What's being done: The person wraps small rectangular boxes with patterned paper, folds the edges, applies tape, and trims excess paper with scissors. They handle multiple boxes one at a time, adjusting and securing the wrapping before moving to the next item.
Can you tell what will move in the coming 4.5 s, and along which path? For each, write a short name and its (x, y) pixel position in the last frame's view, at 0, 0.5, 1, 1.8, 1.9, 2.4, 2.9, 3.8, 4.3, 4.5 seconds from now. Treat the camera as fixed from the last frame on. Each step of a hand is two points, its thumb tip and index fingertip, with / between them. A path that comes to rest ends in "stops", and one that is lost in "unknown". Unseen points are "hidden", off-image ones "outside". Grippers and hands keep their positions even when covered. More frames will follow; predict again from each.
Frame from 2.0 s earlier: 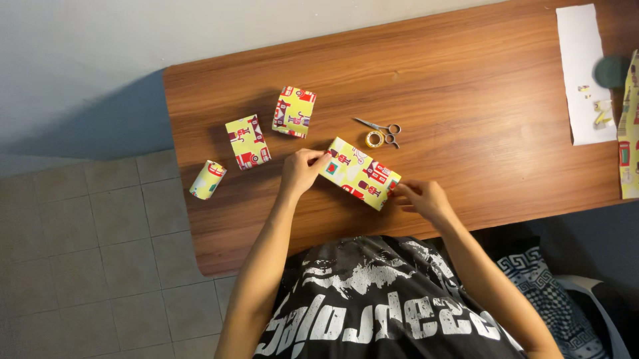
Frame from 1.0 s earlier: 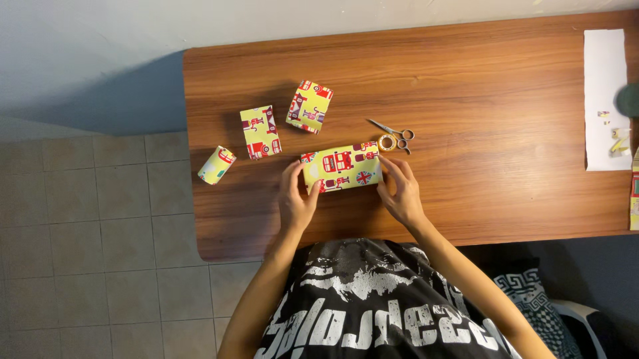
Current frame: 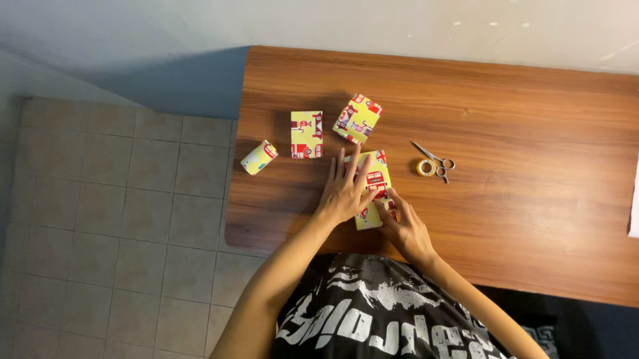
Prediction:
curled strip of patterned wrapping paper: (357, 119) (357, 119) (370, 119) (427, 114) (433, 128) (433, 145) (429, 155) (409, 75) (411, 84) (411, 84)
creased strip of patterned wrapping paper: (307, 135) (307, 135) (313, 127) (315, 107) (315, 107) (315, 107) (315, 107) (315, 107) (306, 104) (315, 106)
left hand: (377, 193)/(369, 158) (333, 166)/(330, 148) (331, 157)/(324, 133) (380, 107)/(381, 106) (369, 114)/(379, 114) (345, 121)/(345, 109) (386, 162)/(382, 151) (322, 80)/(327, 75) (320, 117)/(284, 84) (322, 110)/(296, 86)
right hand: (382, 230)/(376, 203) (377, 197)/(388, 177) (387, 114)/(395, 97) (455, 88)/(449, 80) (467, 112)/(451, 111) (461, 157)/(459, 143) (489, 153)/(488, 133) (497, 85)/(498, 78) (425, 133)/(426, 115) (362, 221)/(363, 171)

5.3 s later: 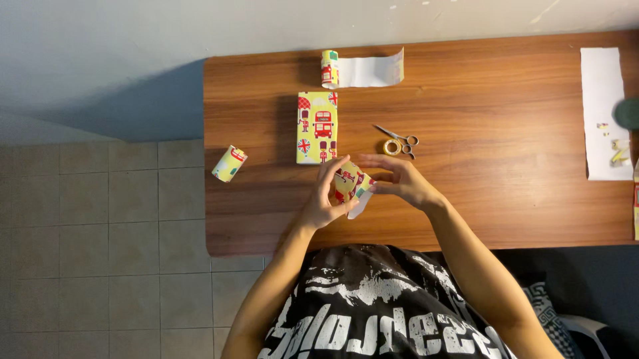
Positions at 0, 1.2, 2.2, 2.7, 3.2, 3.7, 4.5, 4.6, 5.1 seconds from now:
creased strip of patterned wrapping paper: (351, 185) (366, 183) (363, 190) (378, 160) (354, 160) (354, 172) (365, 203) (365, 198) (364, 188)
left hand: (358, 203)/(347, 157) (321, 193)/(314, 177) (302, 209)/(301, 200) (335, 227)/(350, 196) (344, 196)/(347, 185) (344, 191)/(346, 180) (333, 205)/(348, 197) (331, 197)/(339, 189) (336, 182)/(333, 180)
right hand: (371, 188)/(359, 158) (418, 174)/(416, 172) (422, 170)/(421, 173) (410, 97)/(411, 105) (380, 147)/(378, 142) (367, 207)/(362, 197) (388, 196)/(384, 186) (392, 187)/(393, 180) (392, 182)/(399, 177)

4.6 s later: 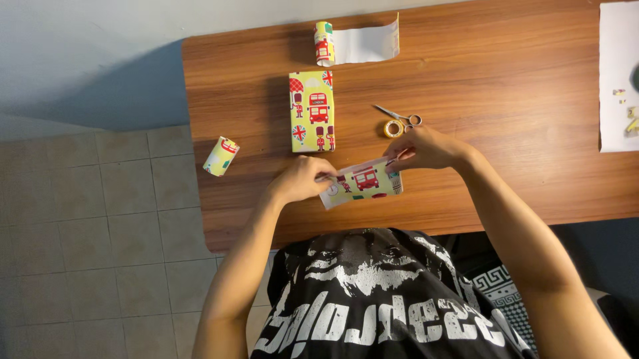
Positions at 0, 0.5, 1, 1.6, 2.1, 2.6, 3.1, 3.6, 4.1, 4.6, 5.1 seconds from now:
creased strip of patterned wrapping paper: (362, 182) (363, 172) (364, 173) (367, 170) (376, 170) (379, 170) (378, 172) (374, 171) (370, 167) (361, 165) (359, 157)
left hand: (328, 182)/(337, 173) (333, 167)/(330, 164) (331, 166)/(323, 162) (331, 171)/(333, 165) (349, 196)/(356, 171) (353, 194)/(366, 166) (362, 199)/(368, 151) (359, 203)/(363, 152) (358, 198)/(359, 145) (347, 176)/(343, 152) (344, 167)/(338, 145)
right hand: (391, 170)/(392, 162) (391, 165)/(398, 159) (393, 162)/(397, 150) (398, 144)/(395, 144) (389, 132)/(386, 129) (383, 129)/(383, 130) (368, 128)/(369, 125) (382, 137)/(379, 132) (383, 132)/(380, 125) (382, 145)/(376, 138) (378, 169)/(369, 166)

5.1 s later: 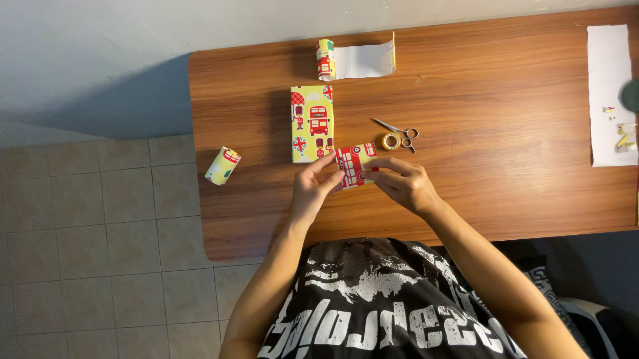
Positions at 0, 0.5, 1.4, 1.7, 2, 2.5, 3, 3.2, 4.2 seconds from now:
creased strip of patterned wrapping paper: (356, 166) (358, 166) (366, 173) (354, 162) (338, 147) (337, 144) (358, 144) stops
small metal scissors: (398, 131) (398, 131) (398, 131) (398, 131) (400, 129) (415, 135) (357, 201) (354, 198) (353, 193)
left hand: (341, 175)/(336, 153) (344, 179)/(337, 152) (349, 187)/(353, 159) (342, 180)/(338, 150) (328, 169)/(319, 140) (327, 167)/(314, 136) (344, 171)/(334, 134) stops
right hand: (375, 177)/(366, 174) (375, 184)/(366, 175) (370, 166)/(367, 155) (383, 144)/(382, 144) (410, 138)/(412, 126) (419, 144)/(417, 135) (356, 219)/(351, 200) (354, 215)/(348, 198) (352, 213)/(350, 202)

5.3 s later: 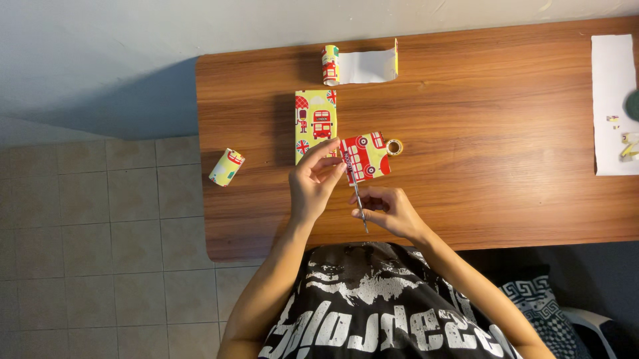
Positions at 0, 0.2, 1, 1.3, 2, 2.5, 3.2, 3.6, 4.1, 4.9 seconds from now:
creased strip of patterned wrapping paper: (365, 157) (366, 157) (369, 164) (367, 162) (372, 166) (373, 167) (375, 172) (373, 166) (373, 166) (374, 179)
small metal scissors: (357, 193) (358, 194) (359, 193) (357, 190) (359, 189) (359, 187) (360, 184) (358, 191) (409, 156) (386, 159)
thin red wrapping paper offcut: hidden hidden hidden hidden hidden hidden hidden (356, 183) (348, 185) (331, 188)
left hand: (342, 166)/(337, 144) (344, 166)/(340, 147) (347, 172)/(344, 150) (348, 170)/(344, 149) (351, 175)/(349, 153) (352, 175)/(351, 155) (354, 181)/(353, 160) (349, 187)/(349, 169) (349, 182)/(345, 168) (373, 191)/(369, 179)
right hand: (356, 213)/(353, 202) (355, 213)/(353, 203) (356, 212)/(355, 204) (355, 210)/(354, 203) (355, 207)/(353, 199) (354, 203)/(352, 195) (357, 202)/(359, 191) (357, 208)/(356, 206) (397, 166)/(400, 168) (387, 172)/(389, 156)

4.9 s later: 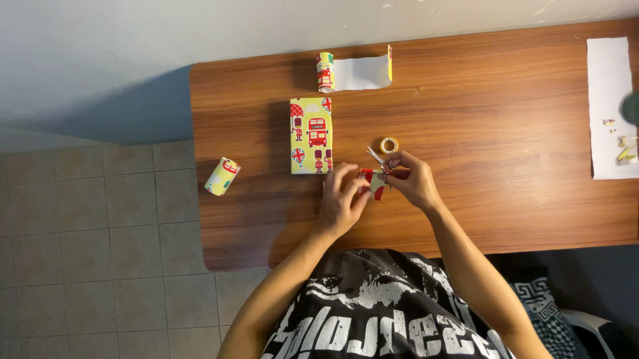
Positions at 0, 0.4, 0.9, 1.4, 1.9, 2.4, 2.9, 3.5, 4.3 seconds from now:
creased strip of patterned wrapping paper: (371, 183) (375, 178) (367, 163) (368, 165) (360, 150) (366, 160) (362, 153) (366, 157) (365, 158)
small metal scissors: (382, 164) (395, 140) (393, 152) (391, 158) (364, 212) (429, 148) (365, 208) (361, 202) (361, 200)
left hand: (370, 195)/(366, 183) (363, 189)/(365, 167) (354, 176)/(351, 151) (354, 178)/(349, 146) (350, 176)/(336, 134) (354, 185)/(347, 142) (351, 181)/(342, 135) (354, 184)/(347, 138) (354, 184)/(347, 137)
right hand: (383, 176)/(386, 160) (388, 163)/(390, 147) (383, 173)/(385, 158) (381, 175)/(386, 161) (362, 236)/(360, 225) (406, 164)/(401, 153) (363, 232)/(361, 221) (357, 223)/(357, 215) (356, 223)/(360, 220)

